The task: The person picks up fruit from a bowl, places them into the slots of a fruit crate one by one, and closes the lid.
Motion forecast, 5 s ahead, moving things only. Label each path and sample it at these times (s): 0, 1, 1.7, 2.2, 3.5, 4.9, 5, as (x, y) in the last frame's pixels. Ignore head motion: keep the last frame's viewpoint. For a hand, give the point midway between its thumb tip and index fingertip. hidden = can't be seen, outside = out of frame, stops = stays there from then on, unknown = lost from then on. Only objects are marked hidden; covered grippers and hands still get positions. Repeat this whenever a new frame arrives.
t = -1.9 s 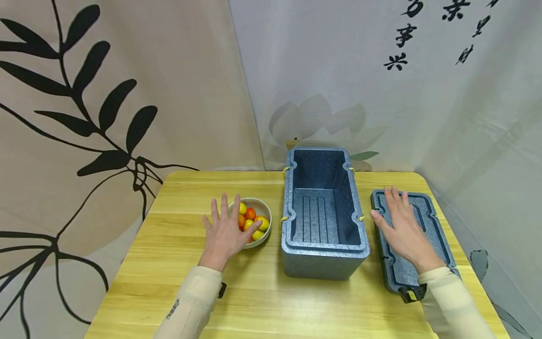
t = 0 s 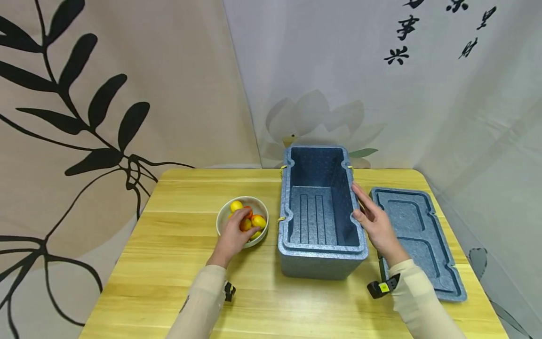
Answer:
yellow lemon: (258, 221) (254, 218) (249, 202) (248, 190) (285, 165) (313, 160) (314, 161)
left hand: (251, 218) (249, 218) (245, 203) (245, 191) (280, 167) (309, 161) (311, 161)

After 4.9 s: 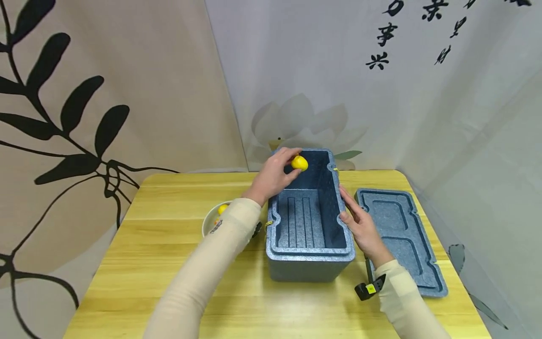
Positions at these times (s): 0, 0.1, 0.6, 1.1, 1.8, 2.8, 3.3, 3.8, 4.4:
yellow lemon: (300, 163) (301, 164) (308, 185) stops
left hand: (296, 164) (297, 164) (296, 167) (274, 163) (230, 194) (217, 223) (218, 233) (217, 237) (217, 242)

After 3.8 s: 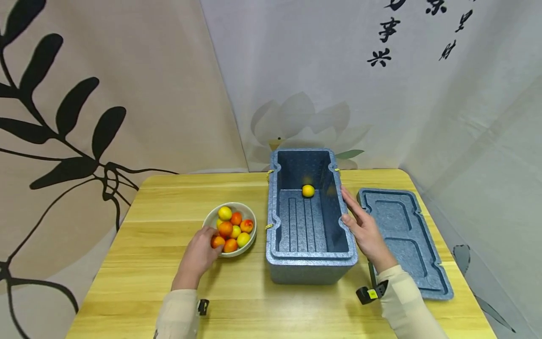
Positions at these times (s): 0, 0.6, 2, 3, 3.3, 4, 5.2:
red-yellow peach: (218, 242) (221, 242) (238, 192) (262, 169) (273, 167) (291, 161) (298, 215)
left hand: (216, 240) (217, 245) (232, 193) (255, 170) (267, 167) (285, 161) (269, 162)

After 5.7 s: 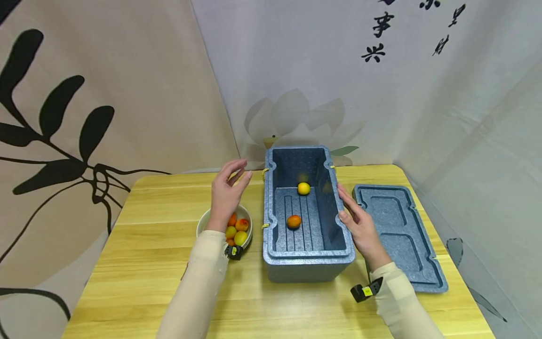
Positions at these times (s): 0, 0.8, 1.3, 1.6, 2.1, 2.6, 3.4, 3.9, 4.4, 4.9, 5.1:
orange-red peach: (220, 228) (220, 228) (220, 228) (220, 228) (220, 228) (219, 229) (219, 228) (217, 224) (224, 204) (236, 190) (241, 187)
left hand: (243, 168) (217, 190) (213, 208) (212, 215) (214, 219) (214, 217) (219, 220) (215, 215) (220, 198) (231, 185) (236, 181)

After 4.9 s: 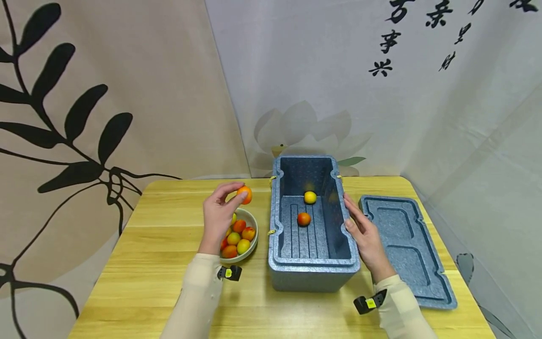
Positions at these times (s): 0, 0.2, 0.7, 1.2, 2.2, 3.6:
orange-red peach: (244, 195) (249, 192) (265, 181) (276, 171) (292, 176) (289, 229)
left hand: (240, 190) (245, 186) (260, 174) (273, 165) (291, 170) (261, 185)

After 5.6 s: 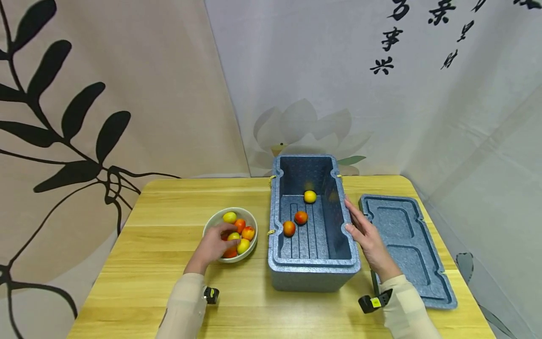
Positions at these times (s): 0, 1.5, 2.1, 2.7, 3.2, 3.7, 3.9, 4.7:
yellow lemon: (234, 238) (236, 238) (235, 222) (243, 193) (254, 180) (274, 170) (280, 167) (296, 160)
left hand: (234, 234) (234, 237) (230, 222) (237, 194) (247, 181) (266, 169) (274, 166) (291, 159)

